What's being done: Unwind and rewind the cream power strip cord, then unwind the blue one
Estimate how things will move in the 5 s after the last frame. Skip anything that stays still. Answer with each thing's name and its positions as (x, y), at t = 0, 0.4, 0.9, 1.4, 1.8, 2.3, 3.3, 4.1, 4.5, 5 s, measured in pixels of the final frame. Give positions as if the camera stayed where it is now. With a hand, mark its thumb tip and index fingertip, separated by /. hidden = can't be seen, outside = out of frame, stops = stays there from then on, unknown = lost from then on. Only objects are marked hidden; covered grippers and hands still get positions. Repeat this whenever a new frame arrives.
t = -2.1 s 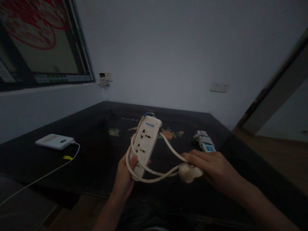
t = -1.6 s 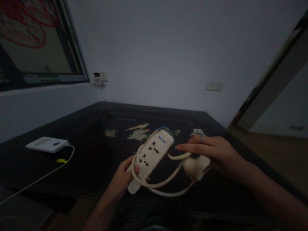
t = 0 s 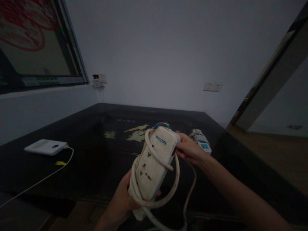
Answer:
cream Philips power strip with cord: (153, 167) (139, 153) (146, 156) (150, 156) (145, 150) (136, 148) (134, 149) (152, 156) stops
left hand: (152, 200)/(148, 164) (136, 179)/(132, 157) (145, 177)/(144, 159) (148, 178)/(150, 162) (146, 171)/(146, 159) (133, 182)/(139, 159) (123, 161)/(135, 157) (150, 175)/(143, 153) (158, 184)/(147, 152) (159, 182)/(146, 152)
right hand: (165, 145)/(167, 146) (175, 136)/(174, 137) (163, 143)/(155, 137) (156, 157)/(143, 146) (162, 169)/(146, 159) (172, 158)/(163, 155) (204, 144)/(204, 151) (176, 141)/(172, 139) (176, 141)/(173, 144) (171, 143)/(168, 145)

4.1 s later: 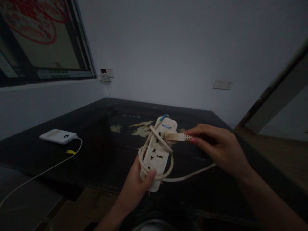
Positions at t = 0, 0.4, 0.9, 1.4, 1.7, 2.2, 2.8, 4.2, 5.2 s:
cream Philips power strip with cord: (159, 151) (162, 153) (161, 151) (150, 148) (165, 156) (179, 167) (159, 153) (153, 149) (162, 169)
left hand: (156, 170)/(150, 148) (164, 179)/(153, 148) (166, 178)/(152, 147) (154, 166)/(147, 151) (160, 183)/(155, 152) (172, 197)/(168, 161) (160, 165)/(157, 157) (158, 163)/(152, 153) outside/(160, 167)
right hand: (186, 138)/(181, 136) (186, 138)/(182, 141) (180, 139)/(176, 142) (198, 125)/(197, 122) (199, 93)/(201, 94) (175, 47)/(181, 53) (213, 84)/(206, 96) (194, 144)/(195, 154) (191, 138)/(187, 142)

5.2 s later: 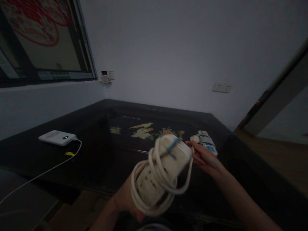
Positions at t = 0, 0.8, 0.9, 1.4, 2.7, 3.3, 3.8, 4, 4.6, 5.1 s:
cream Philips power strip with cord: (161, 172) (158, 160) (156, 159) (159, 164) (155, 157) (155, 156) (154, 155) (152, 153) (148, 150) (127, 140)
left hand: outside/(159, 170) (161, 171)/(158, 158) (158, 168)/(156, 158) (155, 168)/(159, 161) (155, 169)/(150, 156) (154, 170)/(149, 156) (154, 167)/(149, 157) (153, 164)/(148, 156) (149, 160)/(144, 153) (119, 137)/(126, 142)
right hand: (190, 141)/(186, 145) (160, 167)/(151, 166) (161, 166)/(152, 164) (166, 161)/(160, 158) (168, 166)/(160, 164) (165, 173)/(161, 166) (164, 176)/(157, 169) (161, 171)/(156, 158) (157, 172)/(153, 155) (172, 165)/(168, 161)

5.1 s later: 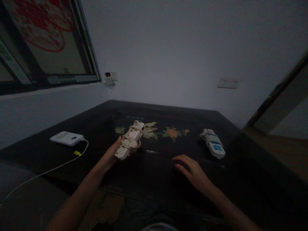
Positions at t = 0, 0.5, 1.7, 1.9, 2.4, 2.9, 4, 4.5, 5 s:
cream Philips power strip with cord: (130, 140) (124, 132) (120, 135) stops
blue and white power strip with cord: (213, 143) (213, 143) (213, 143) (213, 143) (212, 142) (196, 136) (175, 138) (177, 140) (180, 143)
left hand: (123, 137)/(130, 141) (118, 130)/(123, 134) (108, 127)/(109, 125) (133, 128)/(135, 124) (171, 141)/(170, 154) (170, 143)/(172, 136) (170, 140)/(167, 141) (164, 135)/(162, 134) unknown
right hand: (177, 165)/(172, 161) (176, 165)/(173, 164) (183, 159)/(179, 157) (204, 134)/(201, 130) (206, 144)/(220, 137) (198, 145)/(200, 132) (180, 151)/(177, 132) (183, 151)/(177, 134) (186, 156)/(180, 134)

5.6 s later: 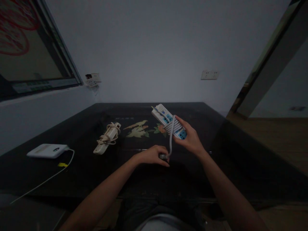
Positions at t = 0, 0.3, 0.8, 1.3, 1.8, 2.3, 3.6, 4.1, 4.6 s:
blue and white power strip with cord: (170, 123) (180, 121) (171, 138) (189, 115) (187, 120) (177, 142) (181, 122) (170, 145) (168, 129)
left hand: (169, 167)/(168, 162) (162, 139)/(161, 147) (147, 129)/(149, 126) (164, 159)/(163, 159) (159, 135)/(162, 134) (142, 124)/(144, 121) (158, 133)/(159, 137) (147, 130)/(150, 127) unknown
right hand: (175, 136)/(175, 116) (182, 133)/(183, 116) (181, 149)/(171, 129) (188, 126)/(194, 111) (187, 130)/(192, 117) (189, 153)/(176, 131) (182, 132)/(186, 117) (183, 155)/(172, 137) (175, 145)/(172, 124)

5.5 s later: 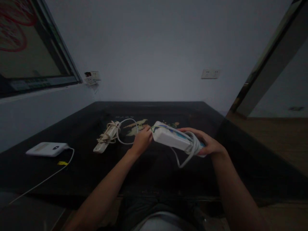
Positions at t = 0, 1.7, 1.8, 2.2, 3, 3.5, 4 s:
blue and white power strip with cord: (179, 140) (181, 145) (177, 147) (166, 154) (176, 123) (180, 145) (181, 129)
right hand: (197, 154)/(179, 131) (203, 158)/(180, 124) (199, 161)/(176, 126) (184, 165)/(164, 141) (182, 138)/(180, 120) (191, 153)/(179, 133) (195, 145)/(184, 121)

